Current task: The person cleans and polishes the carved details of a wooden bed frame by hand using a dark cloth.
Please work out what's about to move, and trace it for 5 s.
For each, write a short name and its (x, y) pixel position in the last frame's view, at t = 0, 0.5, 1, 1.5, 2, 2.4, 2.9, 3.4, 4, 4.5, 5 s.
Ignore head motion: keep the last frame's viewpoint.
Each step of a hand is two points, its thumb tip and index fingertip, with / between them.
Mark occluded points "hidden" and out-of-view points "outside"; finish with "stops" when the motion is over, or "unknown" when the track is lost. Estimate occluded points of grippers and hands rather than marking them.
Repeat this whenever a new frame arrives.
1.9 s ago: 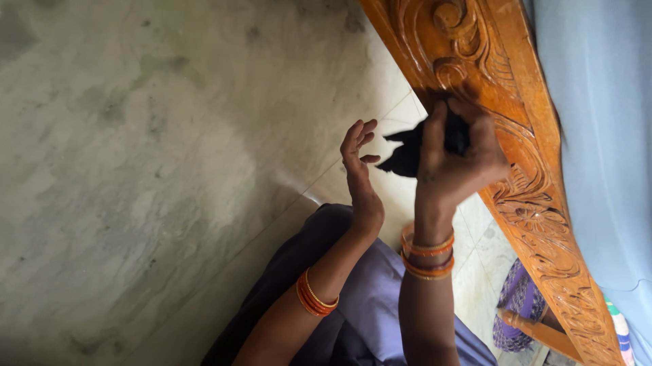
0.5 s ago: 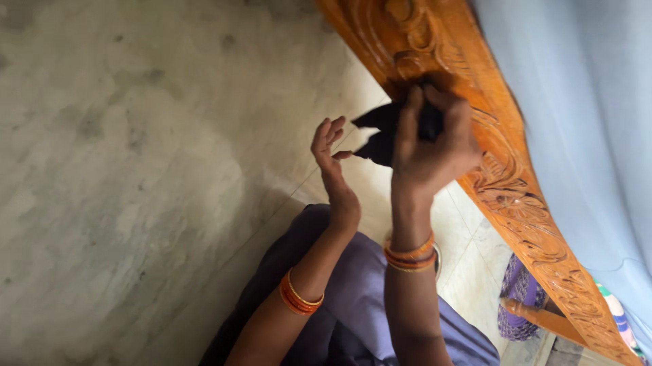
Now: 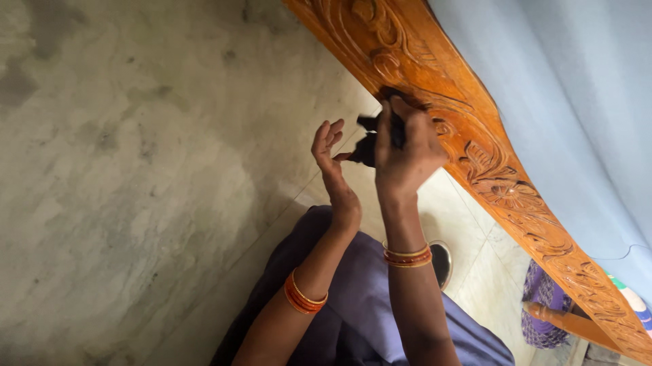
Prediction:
dark cloth: (379, 137) (420, 147) (409, 138) (428, 139) (370, 108) (423, 143) (454, 160) (450, 157) (389, 126) (392, 101) (431, 116)
left hand: (344, 159)/(326, 123) (346, 163)/(329, 124) (345, 156)/(328, 122) (340, 156)/(323, 121) (340, 157)/(322, 125) (379, 139)/(393, 112) (393, 151)/(422, 128) (380, 157)/(410, 133) (350, 116)/(363, 113) (387, 124)/(403, 87) (428, 149)/(442, 111)
right hand: (394, 106)/(403, 106) (448, 113)/(455, 125) (426, 97)/(433, 97) (452, 104)/(458, 106) (390, 76)/(403, 77) (444, 109)/(452, 109) (486, 126)/(492, 135) (480, 117)/(485, 120) (388, 139)/(412, 130) (381, 134)/(405, 119) (405, 150)/(430, 142)

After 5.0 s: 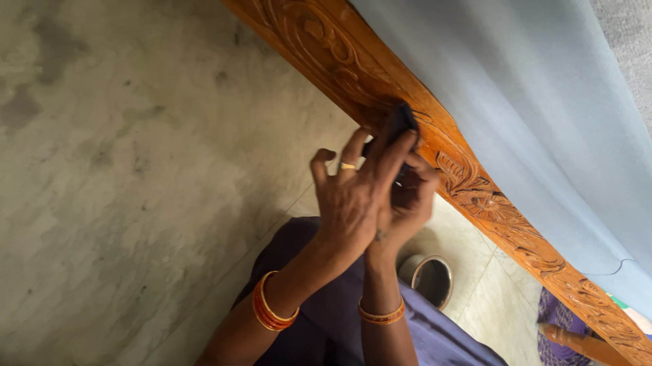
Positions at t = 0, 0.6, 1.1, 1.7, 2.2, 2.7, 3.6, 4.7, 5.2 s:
dark cloth: (397, 132) (334, 120) (324, 98) (353, 100) (365, 91) (361, 60) hidden (315, 69) (305, 60)
left hand: (399, 163)/(403, 127) (328, 121)/(321, 84) (325, 100)/(315, 65) (355, 112)/(338, 73) (372, 99)/(356, 66) (349, 77)/(345, 37) (331, 175)/(337, 141) (340, 171)/(349, 143) (336, 168)/(341, 141)
right hand: (377, 165)/(400, 156) (328, 139)/(342, 115) (317, 130)/(332, 101) (350, 142)/(371, 111) (361, 139)/(379, 112) (351, 106)/(364, 82) outside (345, 77)/(330, 36) (333, 56)/(327, 36)

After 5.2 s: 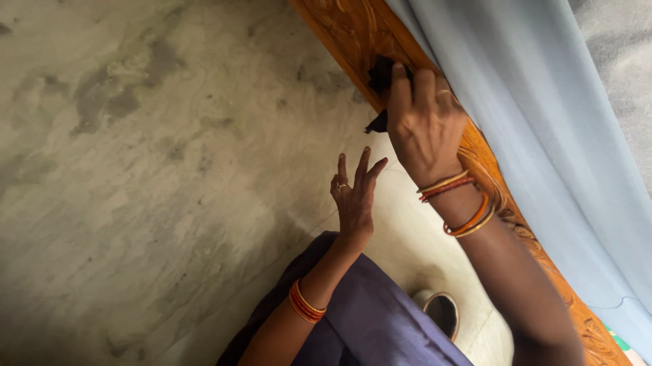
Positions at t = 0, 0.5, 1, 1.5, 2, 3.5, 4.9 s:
dark cloth: (383, 84) (367, 73) (380, 124) (391, 99) (371, 79) (411, 151) (399, 137)
right hand: (406, 84)/(404, 69) (381, 76)/(386, 63) (400, 139)/(394, 113) (409, 91)/(412, 92) (388, 75)/(389, 64) (421, 167)/(413, 146) (417, 135)/(417, 114)

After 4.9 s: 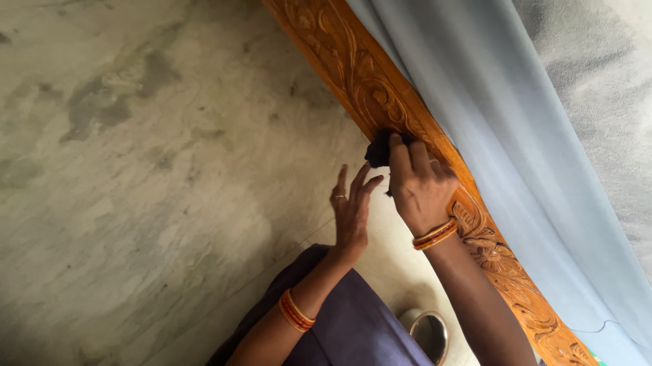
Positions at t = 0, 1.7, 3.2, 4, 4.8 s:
dark cloth: (382, 150) hidden (330, 53) (340, 60) (353, 63)
left hand: (367, 191)/(378, 171) (352, 25)/outside (340, 75)/(320, 37) (332, 94)/(332, 40) (337, 84)/(352, 48)
right hand: (400, 150)/(399, 129) (426, 195)/(434, 166) (433, 198)/(430, 170) stops

